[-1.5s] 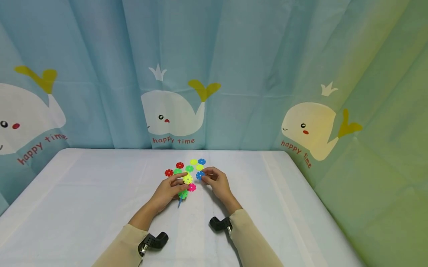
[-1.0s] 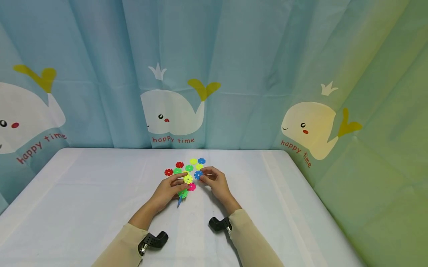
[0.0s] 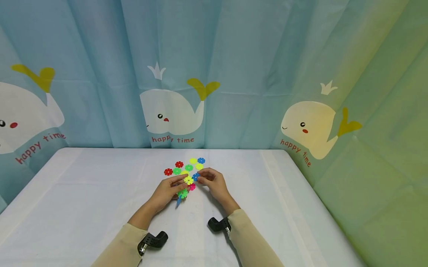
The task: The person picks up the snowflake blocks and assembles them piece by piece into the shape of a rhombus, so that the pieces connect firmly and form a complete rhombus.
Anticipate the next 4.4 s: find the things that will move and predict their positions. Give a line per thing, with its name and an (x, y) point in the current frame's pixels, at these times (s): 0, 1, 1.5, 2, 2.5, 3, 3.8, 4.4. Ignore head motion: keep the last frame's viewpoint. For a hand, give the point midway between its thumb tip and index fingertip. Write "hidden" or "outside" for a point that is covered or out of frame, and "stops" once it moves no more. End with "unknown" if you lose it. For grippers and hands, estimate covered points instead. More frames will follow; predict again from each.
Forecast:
blue snowflake block: (195, 177) (195, 179) (195, 179) (194, 178) (191, 176) (188, 173) stops
pink snowflake block: (191, 187) (191, 187) (191, 187) (191, 187) (191, 187) (190, 186) (193, 183) (195, 175)
right hand: (206, 176) (206, 178) (205, 179) (205, 178) (202, 180) (198, 185) (201, 179) (205, 172)

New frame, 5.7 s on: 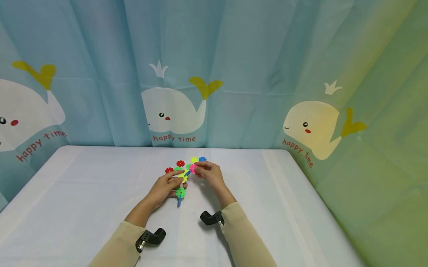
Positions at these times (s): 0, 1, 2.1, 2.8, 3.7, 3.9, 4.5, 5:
chain of linked snowflake blocks: (183, 184) (180, 187) (180, 189) (177, 188) (172, 185) stops
blue snowflake block: (189, 174) (184, 177) (183, 181) (181, 181) (174, 177) stops
pink snowflake block: (193, 169) (188, 171) (185, 174) (182, 174) (176, 170) stops
left hand: (192, 175) (190, 173) (191, 176) (189, 176) (182, 172) stops
right hand: (203, 166) (197, 169) (195, 173) (193, 171) (191, 180) (191, 181) (190, 185) (192, 183)

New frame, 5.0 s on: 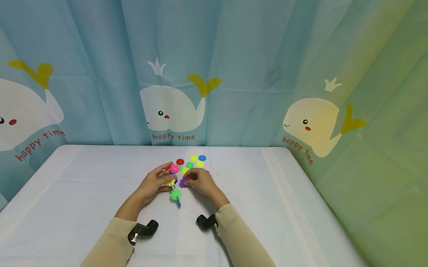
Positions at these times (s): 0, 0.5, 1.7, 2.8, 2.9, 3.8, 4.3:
chain of linked snowflake blocks: (171, 183) (172, 183) (181, 188) stops
blue snowflake block: (173, 176) hidden (184, 180) stops
pink snowflake block: (175, 168) (174, 169) (187, 174) stops
purple snowflake block: (183, 182) (186, 179) (193, 168) (191, 169) stops
left hand: (181, 170) (182, 170) (193, 175) stops
right hand: (192, 181) (195, 176) (202, 166) (200, 168) stops

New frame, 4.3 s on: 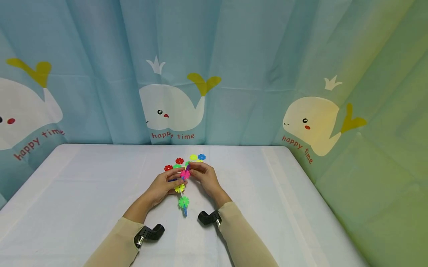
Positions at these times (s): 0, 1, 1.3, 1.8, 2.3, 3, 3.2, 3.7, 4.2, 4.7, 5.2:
pink snowflake block: (185, 174) (177, 171) (175, 171) (176, 171) (176, 171) (176, 172) (176, 172) (176, 172) (176, 172) (176, 173) (180, 175)
purple snowflake block: (188, 168) (178, 166) (177, 165) (177, 166) (178, 166) (178, 166) (178, 167) (177, 166) (178, 166) (178, 167) (182, 168)
blue snowflake block: (202, 156) (202, 156) (202, 156) (202, 156) (202, 156) (202, 156) (202, 156) (205, 157) (206, 162) (205, 168) (198, 169)
left hand: (192, 175) (185, 171) (183, 171) (183, 171) (183, 171) (183, 171) (183, 171) (184, 171) (184, 171) (185, 171) (189, 171)
right hand: (198, 167) (200, 167) (205, 166) (210, 163) (213, 155) (209, 156) (210, 156) (213, 155) (214, 160) (214, 165) (207, 167)

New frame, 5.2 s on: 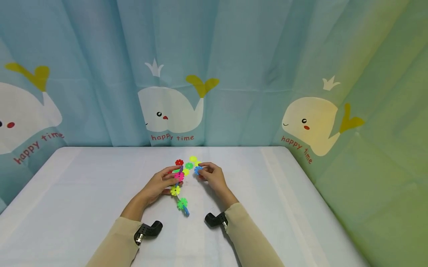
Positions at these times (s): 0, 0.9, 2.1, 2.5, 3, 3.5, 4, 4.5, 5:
blue snowflake block: (198, 171) (189, 168) stops
right hand: (207, 168) (199, 166) stops

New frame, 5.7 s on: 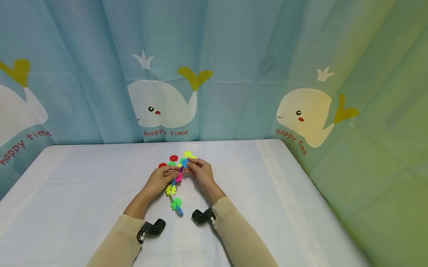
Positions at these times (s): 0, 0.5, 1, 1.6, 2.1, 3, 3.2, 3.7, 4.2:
left hand: (188, 170) (188, 170) (187, 169) (187, 168) (187, 168) (184, 174) (183, 175) (181, 178) (181, 180)

